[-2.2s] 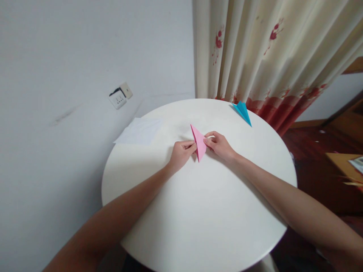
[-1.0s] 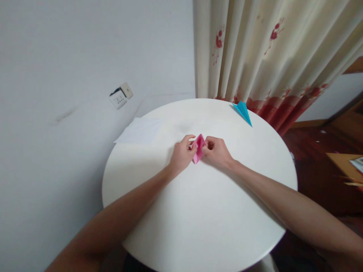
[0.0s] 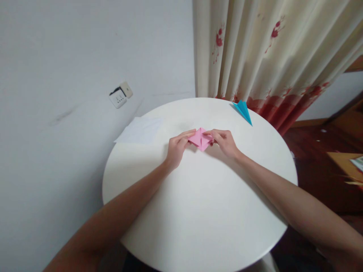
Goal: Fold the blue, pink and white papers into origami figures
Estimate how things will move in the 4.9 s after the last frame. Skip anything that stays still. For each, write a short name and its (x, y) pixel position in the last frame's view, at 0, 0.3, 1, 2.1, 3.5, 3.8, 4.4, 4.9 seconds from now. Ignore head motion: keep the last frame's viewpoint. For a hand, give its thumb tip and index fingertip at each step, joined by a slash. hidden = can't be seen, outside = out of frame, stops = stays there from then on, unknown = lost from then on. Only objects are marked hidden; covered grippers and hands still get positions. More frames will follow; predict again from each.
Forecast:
pink origami paper: (201, 140) (201, 141) (200, 151) (201, 149) (201, 142) (200, 139) stops
left hand: (193, 138)/(196, 134) (201, 144)/(193, 130) (201, 143)/(197, 134) (203, 147)/(201, 150) (197, 141)/(195, 135) (196, 140)/(196, 138) (193, 136)/(196, 134) (194, 137)/(193, 132)
right hand: (209, 134)/(203, 137) (204, 139)/(204, 129) (199, 142)/(205, 149) (201, 141)/(204, 146) (203, 140)/(203, 140) (207, 138)/(207, 136) (208, 135)/(204, 136) (208, 134)/(206, 132)

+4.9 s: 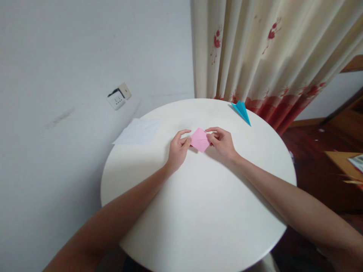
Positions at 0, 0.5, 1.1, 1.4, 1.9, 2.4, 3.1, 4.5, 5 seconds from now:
pink origami paper: (200, 140) (198, 139) (200, 143) (202, 149) (197, 142) (195, 152) (203, 135) (204, 143) (202, 144)
left hand: (193, 138)/(192, 132) (196, 141)/(194, 134) (199, 142)/(198, 143) (204, 147)/(204, 150) (200, 144)/(197, 151) (193, 137)/(195, 143) (200, 142)/(201, 150) (201, 145)/(205, 145) (201, 145)/(204, 149)
right hand: (207, 135)/(204, 133) (204, 138)/(201, 135) (205, 138)/(206, 141) (202, 140)/(206, 146) (201, 142)/(207, 149) (198, 148)/(207, 154) (206, 135)/(209, 144) (200, 139)/(199, 146) (199, 140)/(197, 140)

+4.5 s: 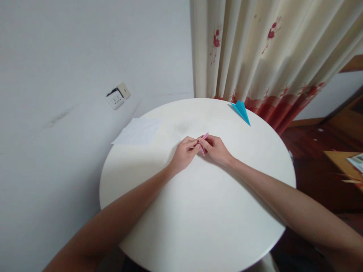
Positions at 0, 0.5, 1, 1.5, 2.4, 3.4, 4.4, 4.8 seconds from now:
pink origami paper: (204, 144) (202, 144) (201, 142) (197, 145) (197, 142) (198, 157) (196, 135) (194, 143)
left hand: (201, 145)/(205, 145) (200, 146)/(204, 149) (197, 147)/(204, 144) (196, 142)/(198, 137) (200, 145)/(197, 136) (200, 149)/(199, 152) (182, 133)/(180, 134) (186, 136)/(185, 134)
right hand: (200, 139)/(199, 146) (199, 140)/(196, 140) (197, 146)/(195, 138) unknown

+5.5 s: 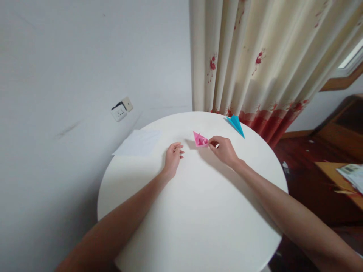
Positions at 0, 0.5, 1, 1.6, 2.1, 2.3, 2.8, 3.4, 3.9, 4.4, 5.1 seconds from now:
pink origami paper: (201, 141) (224, 127) stops
white paper sheet: (138, 144) (138, 144) (138, 142) (193, 160) (194, 165) (194, 164) (194, 164) (194, 165) (195, 165) (198, 152) (192, 171)
left hand: (181, 147)/(182, 144) (180, 145)/(181, 143) (141, 143)/(143, 141) (200, 166)/(203, 158) (195, 167)/(194, 150) (194, 169)/(194, 151) (192, 168)/(194, 155) (185, 176)/(189, 153) (185, 172)/(189, 154) (182, 151)/(180, 158) (190, 166)/(189, 170)
right hand: (211, 144)/(208, 145) (230, 129)/(228, 130) (219, 133)/(216, 132) (212, 146)/(208, 145) (196, 166)/(195, 150) (197, 167)/(195, 150) (199, 165)/(196, 156) (202, 172)/(198, 151) (207, 159)/(205, 158) (213, 139)/(217, 145) (202, 150)/(209, 155)

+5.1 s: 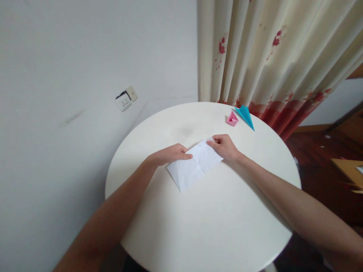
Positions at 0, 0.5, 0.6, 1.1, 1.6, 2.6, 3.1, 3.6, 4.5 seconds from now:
white paper sheet: (196, 162) (203, 154) (202, 152) (202, 142) (201, 148) (197, 148) (193, 149) (192, 149) (196, 140)
left hand: (194, 157)/(192, 161) (191, 156)/(188, 162) (189, 153)/(187, 158) (185, 137)/(184, 132) (188, 143)/(189, 147) (189, 141)/(191, 145) (187, 141)/(189, 144) (189, 141)/(189, 145) (190, 135)/(192, 134)
right hand: (207, 141)/(214, 147) (215, 134)/(221, 140) (217, 133)/(223, 139) (218, 134)/(217, 129) (218, 132)/(215, 127) (214, 134)/(213, 127) (207, 155)/(199, 136) (210, 146)/(199, 136) (206, 142)/(202, 131)

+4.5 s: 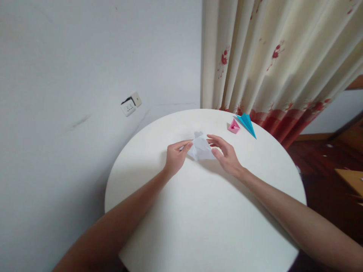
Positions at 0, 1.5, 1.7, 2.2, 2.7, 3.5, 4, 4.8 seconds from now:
white paper sheet: (199, 148) (200, 147) (199, 147) (199, 159) (201, 172) (201, 161) (200, 148) (198, 160)
left hand: (193, 142)/(195, 141) (197, 149)/(198, 149) (198, 149)/(199, 149) (202, 158)/(200, 150) (203, 156)/(196, 164) (203, 156)/(201, 158) (203, 154)/(201, 152) (197, 152)/(194, 152)
right hand: (210, 150)/(206, 138) (208, 148)/(210, 139) (208, 150)/(210, 145) (205, 159)/(201, 158) (202, 155)/(207, 163) (204, 154)/(209, 158) (201, 156)/(202, 161) (200, 167)/(203, 169)

